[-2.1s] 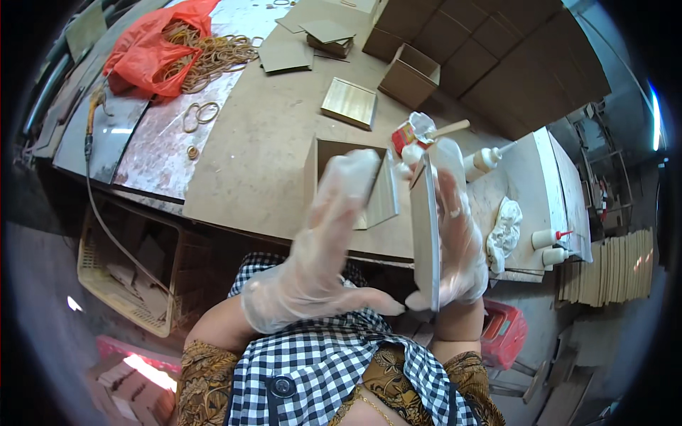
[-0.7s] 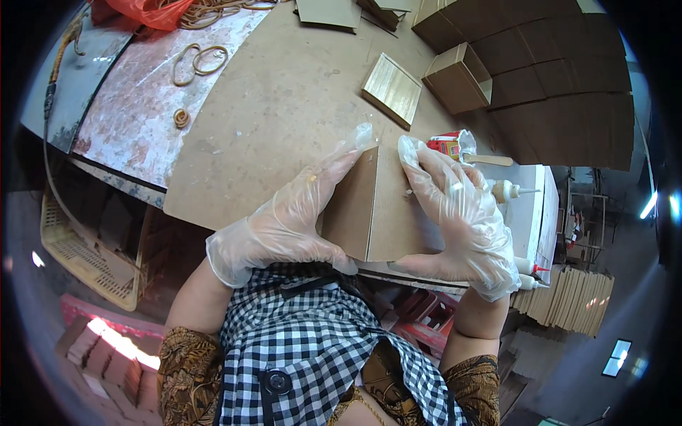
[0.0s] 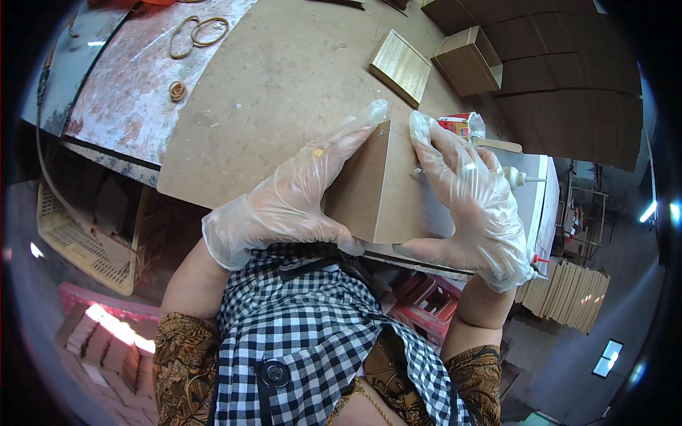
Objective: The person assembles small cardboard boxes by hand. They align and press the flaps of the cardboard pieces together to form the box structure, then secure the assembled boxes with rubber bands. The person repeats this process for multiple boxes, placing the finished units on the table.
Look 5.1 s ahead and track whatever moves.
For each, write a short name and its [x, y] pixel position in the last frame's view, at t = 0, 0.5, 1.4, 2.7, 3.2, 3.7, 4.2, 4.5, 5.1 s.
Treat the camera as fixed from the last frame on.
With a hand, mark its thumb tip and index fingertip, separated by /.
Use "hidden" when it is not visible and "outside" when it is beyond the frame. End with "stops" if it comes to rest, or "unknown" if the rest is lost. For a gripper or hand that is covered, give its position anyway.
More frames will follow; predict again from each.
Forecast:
small brown cardboard box: [379, 187] [381, 185] [405, 188] [427, 198] [427, 199] [427, 199] [428, 198] [434, 197] [415, 193]
flat cardboard side panel: [411, 185] [411, 185] [422, 192] [408, 204] [405, 206] [407, 206] [410, 204] [415, 203] [408, 187]
left hand: [355, 251]/[365, 126] [352, 248]/[368, 123] [338, 264]/[353, 119] [364, 259]/[400, 148] [370, 268]/[397, 153] [368, 268]/[395, 163] [362, 261]/[398, 163] [377, 265]/[409, 152] [340, 120]/[335, 69]
right hand: [397, 256]/[422, 134] [401, 252]/[417, 129] [402, 264]/[444, 130] [381, 241]/[433, 170] [380, 246]/[430, 170] [383, 246]/[431, 169] [382, 245]/[439, 170] [386, 248]/[440, 169] [464, 169]/[446, 130]

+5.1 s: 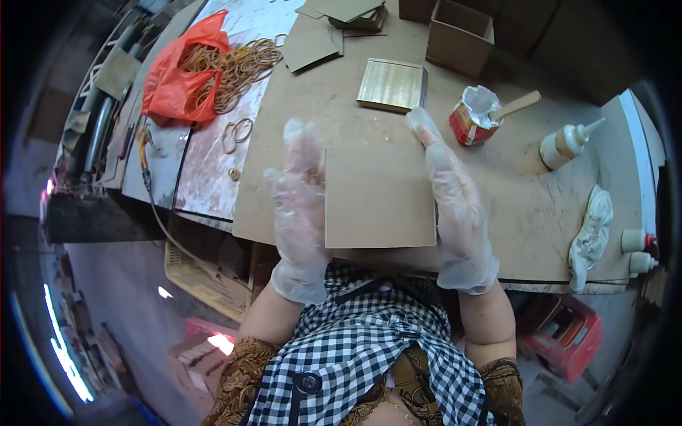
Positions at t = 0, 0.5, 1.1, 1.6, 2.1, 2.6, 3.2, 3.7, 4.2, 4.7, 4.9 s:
small brown cardboard box: [380, 200] [365, 203] [358, 214] [376, 207] [378, 206] [375, 206] [372, 210] [356, 212] [357, 215] [332, 229] [313, 235]
flat cardboard side panel: [380, 197] [358, 200] [346, 213] [371, 205] [373, 207] [369, 204] [366, 213] [344, 215] [346, 218] [311, 238] [284, 245]
left hand: [267, 173]/[297, 130] [305, 171]/[343, 133] [338, 272]/[325, 156] [348, 264]/[352, 172] [346, 271]/[352, 173] [358, 257]/[351, 180] [310, 275]/[304, 146] [297, 158]/[335, 124] [362, 169]/[371, 130] [363, 266]/[342, 160] [363, 258]/[364, 205]
right hand: [432, 156]/[418, 125] [417, 164]/[415, 128] [457, 169]/[450, 122] [417, 204]/[417, 142] [430, 194]/[422, 142] [433, 201]/[429, 146] [495, 176]/[459, 132] [415, 176]/[427, 120] [405, 181]/[423, 127] stops

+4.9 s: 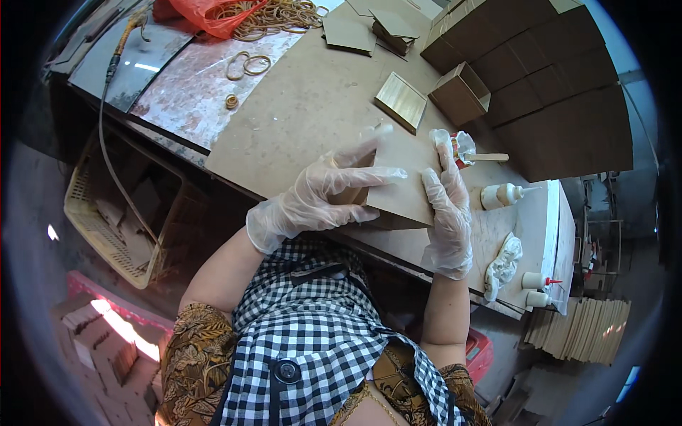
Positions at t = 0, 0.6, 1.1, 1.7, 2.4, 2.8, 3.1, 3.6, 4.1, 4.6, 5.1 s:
small brown cardboard box: [392, 181] [390, 180] [395, 173] [391, 177] [388, 178] [389, 177] [389, 177] [389, 177] [389, 177] [375, 184] [391, 207]
flat cardboard side panel: [404, 176] [407, 175] [413, 161] [406, 164] [402, 169] [403, 170] [403, 170] [403, 170] [403, 170] [388, 178] [403, 216]
yellow rubber band: hidden hidden hidden hidden outside outside outside [435, 77] [397, 144] [379, 158] [390, 172]
left hand: [371, 225]/[399, 178] [323, 164]/[328, 131] [349, 178]/[358, 155] outside outside outside outside [397, 46]/[397, 34] [352, 109]/[364, 106] [359, 137]/[363, 131] [350, 139]/[360, 121]
right hand: [430, 174]/[440, 140] [451, 196]/[436, 170] [436, 218]/[423, 193] [426, 224]/[423, 206] [420, 221]/[419, 204] [451, 224]/[449, 210] [509, 178]/[501, 158] [464, 103]/[468, 113] [443, 176]/[444, 176] [409, 173]/[401, 176] [423, 195]/[412, 176]

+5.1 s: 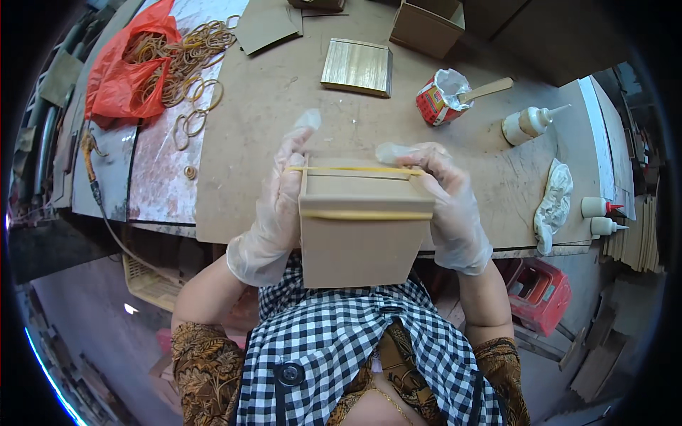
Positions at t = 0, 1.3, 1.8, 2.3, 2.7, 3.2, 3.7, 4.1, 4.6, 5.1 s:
small brown cardboard box: [362, 224] [350, 195] [351, 197] [353, 195] [353, 195] [349, 197] [347, 195] [349, 203] [348, 197] [349, 188]
yellow rubber band: [360, 170] [350, 137] [300, 211] [310, 208] [305, 208] hidden hidden hidden hidden hidden
left hand: [294, 161]/[304, 129] [294, 148]/[307, 134] [290, 154]/[303, 139] [253, 136]/[279, 119] [235, 183]/[272, 135] [280, 196]/[294, 142] [265, 112]/[308, 98] [324, 107]/[344, 94] [226, 106]/[277, 81] [249, 170]/[296, 147]
right hand: [412, 179]/[394, 158] [402, 145]/[404, 123] [407, 154]/[405, 130] [421, 116]/[411, 129] [429, 138]/[403, 108] [428, 142]/[391, 108] [456, 116]/[390, 88] [372, 111]/[352, 97] [483, 129]/[431, 90] [459, 135]/[381, 119]

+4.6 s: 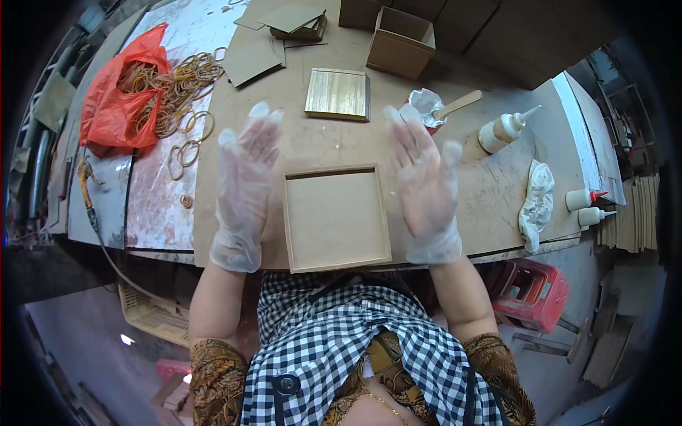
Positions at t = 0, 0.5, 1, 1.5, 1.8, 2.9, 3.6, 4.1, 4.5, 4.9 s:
small brown cardboard box: [336, 218] [336, 210] [332, 218] [330, 218] [329, 213] [342, 202] stops
left hand: [219, 139]/[264, 114] [244, 198]/[285, 175] [327, 135]/[349, 125] [323, 135]/[349, 132] [256, 133]/[303, 118] [297, 184]/[301, 141] [273, 296]/[257, 145] [332, 273]/[286, 147] [329, 279]/[285, 154] [332, 280]/[278, 147]
right hand: [456, 143]/[405, 112] [433, 151]/[361, 144] [418, 153]/[362, 154] [411, 148]/[353, 157] [430, 188]/[391, 166] [434, 177]/[379, 141] [407, 279]/[414, 140] [378, 277]/[384, 141] [378, 274]/[377, 152] [396, 288]/[393, 146]

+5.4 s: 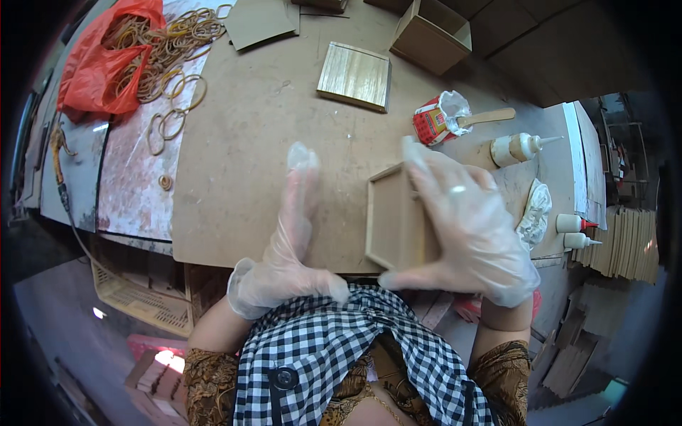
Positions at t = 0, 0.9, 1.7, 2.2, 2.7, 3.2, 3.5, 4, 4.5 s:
small brown cardboard box: [405, 218] [410, 235] [423, 212] [391, 201] [361, 202] [365, 207] [347, 194] [356, 197] [365, 192]
yellow rubber band: hidden [416, 255] [410, 211] [362, 198] hidden hidden hidden hidden hidden
left hand: [345, 302]/[299, 162] [365, 271]/[385, 228] [394, 255]/[402, 227] [342, 247]/[349, 215] [261, 186]/[262, 152] [356, 294]/[297, 171] [329, 277]/[292, 133] [334, 285]/[303, 135] [199, 133]/[177, 103]
right hand: [391, 292]/[418, 145] [359, 156]/[372, 150] [526, 159]/[486, 121] [439, 179]/[432, 157] [416, 163]/[407, 170] [450, 174]/[394, 137] [427, 181]/[397, 130] [419, 184]/[397, 137] [486, 202]/[458, 150]

